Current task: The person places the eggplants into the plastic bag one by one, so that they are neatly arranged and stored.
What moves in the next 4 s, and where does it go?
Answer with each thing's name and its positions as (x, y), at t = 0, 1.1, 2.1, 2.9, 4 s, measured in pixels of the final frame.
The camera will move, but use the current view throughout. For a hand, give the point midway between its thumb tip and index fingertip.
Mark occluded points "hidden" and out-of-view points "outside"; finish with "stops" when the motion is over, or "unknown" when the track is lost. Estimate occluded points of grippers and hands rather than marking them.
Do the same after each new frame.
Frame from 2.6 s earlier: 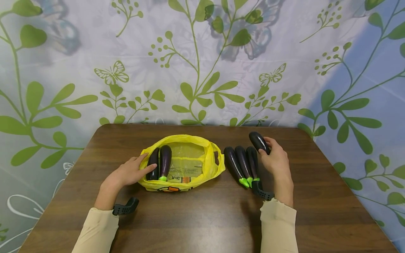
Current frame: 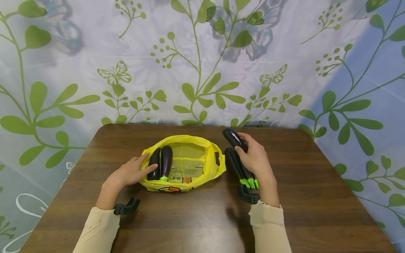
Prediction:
dark purple eggplant with green stem: (236, 141) (221, 144) (210, 147) (204, 150) (193, 157)
right hand: (241, 140) (225, 143) (214, 146) (206, 149) (195, 156)

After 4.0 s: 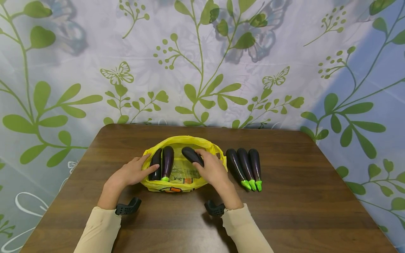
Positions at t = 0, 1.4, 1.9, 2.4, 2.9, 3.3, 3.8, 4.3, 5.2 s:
dark purple eggplant with green stem: (194, 158) (187, 163) (186, 163) (182, 163) (178, 163) stops
right hand: (197, 157) (188, 164) (187, 163) (186, 163) (181, 166) (179, 167) (179, 167) (182, 164) (188, 158)

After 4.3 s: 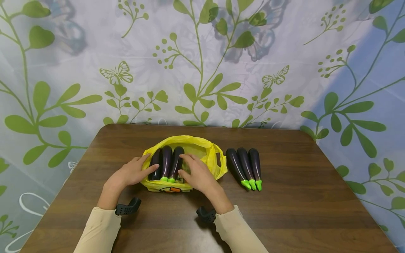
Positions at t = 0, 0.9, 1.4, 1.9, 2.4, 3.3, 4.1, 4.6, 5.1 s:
right hand: (181, 163) (187, 158) (193, 155) (198, 153) (203, 151) (213, 147) (222, 145) (227, 144) (232, 144)

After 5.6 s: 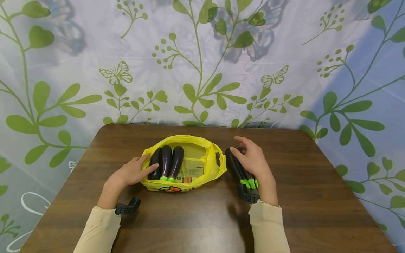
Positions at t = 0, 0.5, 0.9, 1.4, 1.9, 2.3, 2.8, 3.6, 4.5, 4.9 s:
dark purple eggplant with green stem: (256, 180) (256, 180) (256, 180) (256, 180) (256, 180) (256, 180) (252, 164) stops
right hand: (236, 144) (241, 144) (244, 144) (248, 144) (252, 146) (254, 148) (255, 150) stops

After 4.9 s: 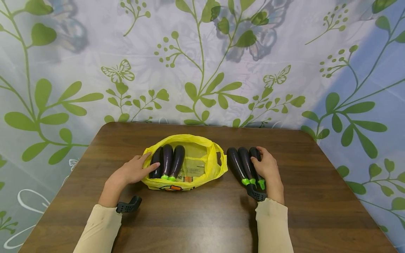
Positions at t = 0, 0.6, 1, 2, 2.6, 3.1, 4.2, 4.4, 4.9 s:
dark purple eggplant with green stem: (256, 163) (255, 160) (256, 159) (251, 155) (247, 153) (242, 152) (228, 151) (225, 152) (219, 153)
right hand: (258, 152) (258, 150) (259, 148) (253, 143) (250, 142) (245, 140) (230, 141) (227, 141) (221, 142)

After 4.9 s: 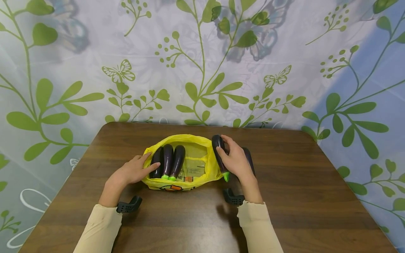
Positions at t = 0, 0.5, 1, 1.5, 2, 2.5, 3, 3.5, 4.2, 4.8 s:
dark purple eggplant with green stem: (220, 153) (214, 154) (209, 157) (204, 160) (200, 163) (197, 166) (196, 165) (195, 163) (191, 161) (188, 161)
right hand: (222, 142) (216, 144) (210, 146) (204, 150) (200, 154) (196, 158) (195, 159) (196, 159) (194, 160) (193, 162)

